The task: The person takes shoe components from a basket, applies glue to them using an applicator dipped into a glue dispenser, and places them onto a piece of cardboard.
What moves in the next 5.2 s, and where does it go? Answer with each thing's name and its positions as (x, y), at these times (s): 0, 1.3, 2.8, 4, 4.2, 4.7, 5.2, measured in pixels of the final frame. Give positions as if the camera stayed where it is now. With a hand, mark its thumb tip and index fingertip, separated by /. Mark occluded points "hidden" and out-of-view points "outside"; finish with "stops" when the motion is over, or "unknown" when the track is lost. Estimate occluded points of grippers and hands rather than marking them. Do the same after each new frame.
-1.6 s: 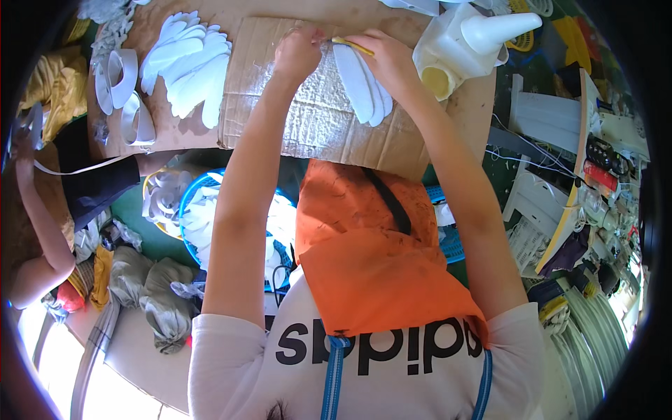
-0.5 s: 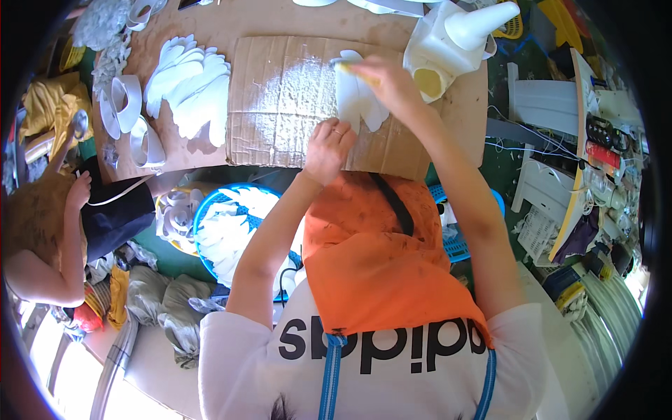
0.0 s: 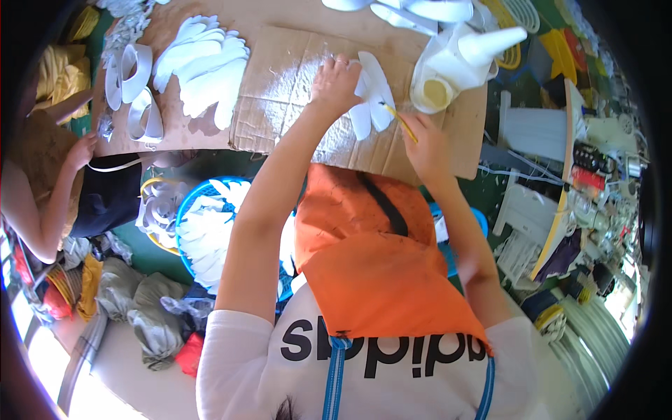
yellow glue brush: (399, 121) (412, 112) (453, 108) (410, 100) (381, 55) (414, 115) (446, 102)
white oblong shoe piece: (359, 108) (217, 213) hidden hidden hidden hidden hidden
white oblong shoe piece: (375, 99) (375, 99) (357, 81) (255, 214) hidden hidden hidden
left hand: (356, 96)/(359, 68) (207, 227)/(209, 223) (344, 111)/(354, 103) (244, 219)/(242, 219) (238, 189)/(247, 199) (370, 75)/(373, 50) (366, 77)/(364, 54)
right hand: (406, 127)/(403, 117) (415, 114)/(415, 106) (447, 116)/(450, 107) (413, 103)/(412, 93) (390, 56)/(385, 47) (426, 124)/(423, 112) (448, 113)/(448, 95)

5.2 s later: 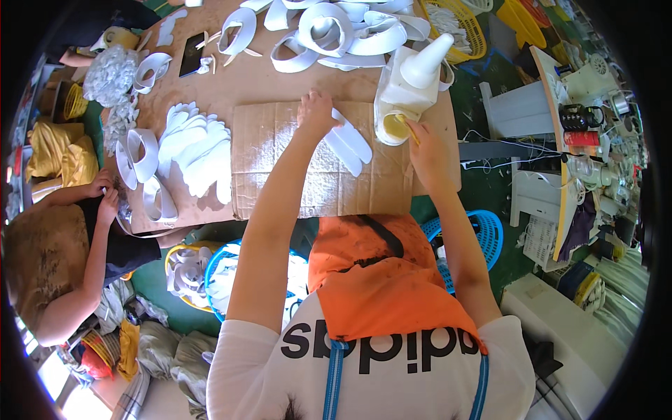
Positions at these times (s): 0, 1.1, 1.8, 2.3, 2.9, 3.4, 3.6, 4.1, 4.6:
yellow glue brush: (407, 128) (355, 170) (314, 131) (378, 139) (355, 168) (384, 132) (392, 124) (407, 117) (407, 117)
white oblong shoe piece: (342, 148) (256, 227) (260, 258) hidden hidden hidden hidden hidden hidden
white oblong shoe piece: (354, 138) (354, 138) (354, 138) (341, 146) (345, 168) (333, 162) (235, 221) (301, 294) hidden
left hand: (335, 125)/(327, 104) (252, 226)/(248, 225) (271, 259)/(272, 268) (324, 126)/(317, 110) (345, 213)/(349, 203) (328, 192)/(331, 183) (236, 247)/(230, 246) (322, 295)/(317, 296) (231, 193)/(217, 190)
right hand: (413, 138)/(407, 121) (387, 159)/(380, 152) (347, 117)/(337, 111) (396, 142)/(393, 131) (367, 169)/(361, 164) (402, 146)/(395, 133) (410, 117)/(413, 110) (437, 104)/(465, 109) (291, 175)/(296, 167)

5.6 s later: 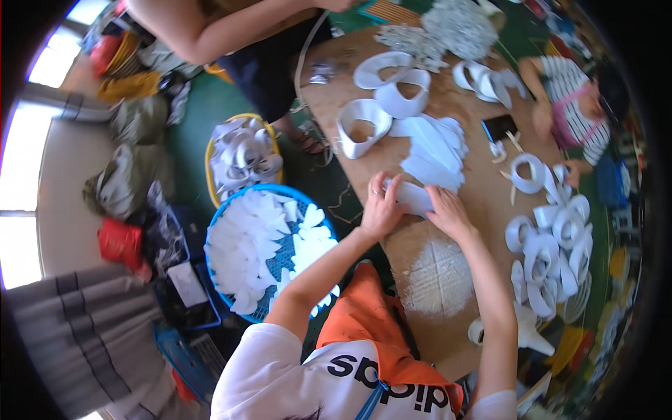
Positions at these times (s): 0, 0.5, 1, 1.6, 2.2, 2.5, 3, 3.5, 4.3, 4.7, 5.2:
yellow glue brush: (500, 340) (500, 340) (500, 340) (500, 340) (500, 340) (500, 340) (500, 340) (492, 345) (479, 337) (487, 349) (445, 317)
stack of white shoe pieces: (413, 196) (400, 205) (402, 190) (444, 190) (471, 279) (447, 303) (468, 303) (456, 302) stops
white oblong shoe piece: hidden hidden hidden hidden hidden hidden hidden hidden (431, 284) (466, 278) (435, 280)
left hand: (402, 206)/(399, 176) (388, 184)/(390, 186) (383, 169)/(382, 168) (416, 170)/(407, 161) (455, 256)/(468, 254) (433, 283)/(433, 282) (437, 332)/(459, 318) (438, 301)/(455, 289) (442, 267)/(457, 266) (439, 280)/(449, 286) (408, 291)/(414, 292)
right hand: (426, 211)/(426, 189) (413, 201)/(409, 196) (412, 191)/(407, 173) (441, 187)/(448, 171) (459, 279)/(482, 271) (423, 307)/(446, 298) (454, 337)/(469, 337) (480, 339)/(487, 334) (471, 331)/(478, 325) (485, 343)/(494, 337) (436, 311)/(437, 303)

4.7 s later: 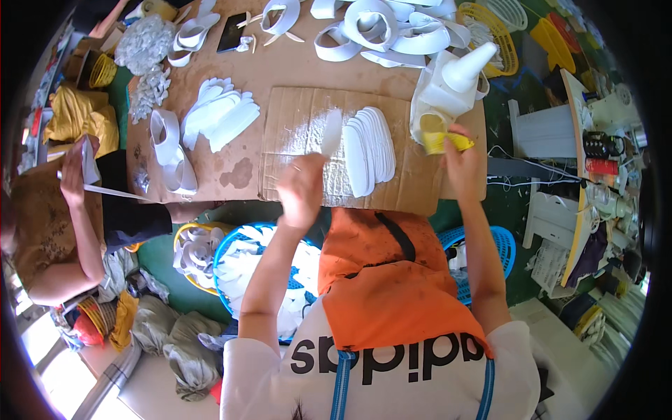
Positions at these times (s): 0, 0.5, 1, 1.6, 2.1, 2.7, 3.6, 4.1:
yellow glue brush: (445, 142) (368, 175) (372, 161) (350, 123) (437, 129) (429, 129) (360, 145) (367, 157)
white oblong shoe piece: (331, 134) (344, 159) (250, 266) hidden hidden hidden hidden hidden
white oblong shoe piece: hidden hidden hidden hidden (367, 165) (337, 131) (350, 150) (229, 251)
left hand: (316, 165)/(324, 159) (340, 191)/(341, 187) (251, 281)/(250, 280) (290, 162)/(282, 159) (360, 151)/(366, 120) (335, 164)/(339, 152) (354, 186)/(356, 178) (226, 264)/(227, 263)
right hand: (450, 136)/(452, 122) (373, 176)/(366, 169) (387, 154)/(387, 148) (369, 129)/(366, 122) (444, 130)/(446, 124) (434, 128)/(433, 124) (373, 151)/(368, 144) (376, 159)/(371, 151)

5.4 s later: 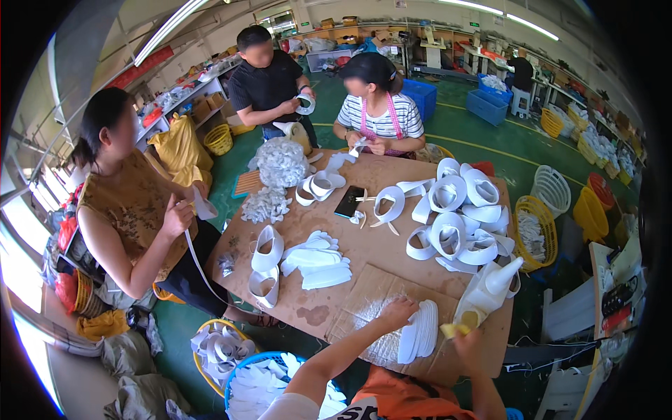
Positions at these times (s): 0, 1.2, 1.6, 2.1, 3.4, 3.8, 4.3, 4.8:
yellow glue brush: (455, 330) (412, 301) (414, 326) (426, 332) (432, 328) (422, 304) (408, 364) (476, 314)
white oblong shoe piece: (407, 336) (403, 327) (402, 324) (378, 328) hidden hidden hidden hidden
white oblong shoe piece: hidden hidden hidden hidden hidden hidden (408, 335) (404, 302)
left hand: (408, 324)/(416, 310) (393, 358)/(398, 350) (392, 350)/(395, 339) (380, 330)/(382, 326) (269, 352)/(270, 354) (297, 319)/(299, 322) (408, 321)/(415, 310) (396, 322)/(404, 315)
right hand: (453, 334)/(455, 333) (415, 310)/(416, 305) (420, 325)/(420, 320) (429, 330)/(432, 327) (433, 329)/(437, 324) (426, 306)/(423, 300) (414, 367)/(411, 363) (478, 313)/(483, 312)

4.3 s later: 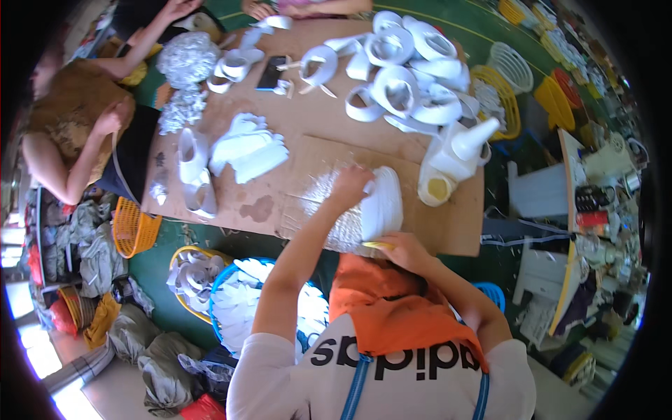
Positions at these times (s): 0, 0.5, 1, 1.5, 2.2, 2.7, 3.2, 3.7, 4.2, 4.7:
yellow glue brush: (377, 246) (445, 184) (369, 179) (379, 230) (385, 208) (386, 211) (386, 209) (386, 209) (396, 200) (397, 208)
white oblong shoe piece: (370, 210) (355, 174) (363, 210) (364, 213) (251, 290) (262, 288) (264, 287) (258, 286) (253, 284) (266, 264)
left hand: (367, 194)/(373, 181) (351, 200)/(359, 190) (357, 250)/(363, 239) (356, 243)/(359, 237) (246, 294)/(248, 295) (257, 293)/(257, 294) (258, 293)/(259, 293) unknown
right hand: (385, 249)/(380, 243) (447, 182)/(452, 181) (374, 181)/(376, 177) (387, 231)/(380, 227) (388, 207)/(390, 205) (389, 210)/(389, 207) (390, 210)/(389, 207) (390, 209)/(390, 205) (399, 205)/(400, 199) (400, 207)/(401, 200)

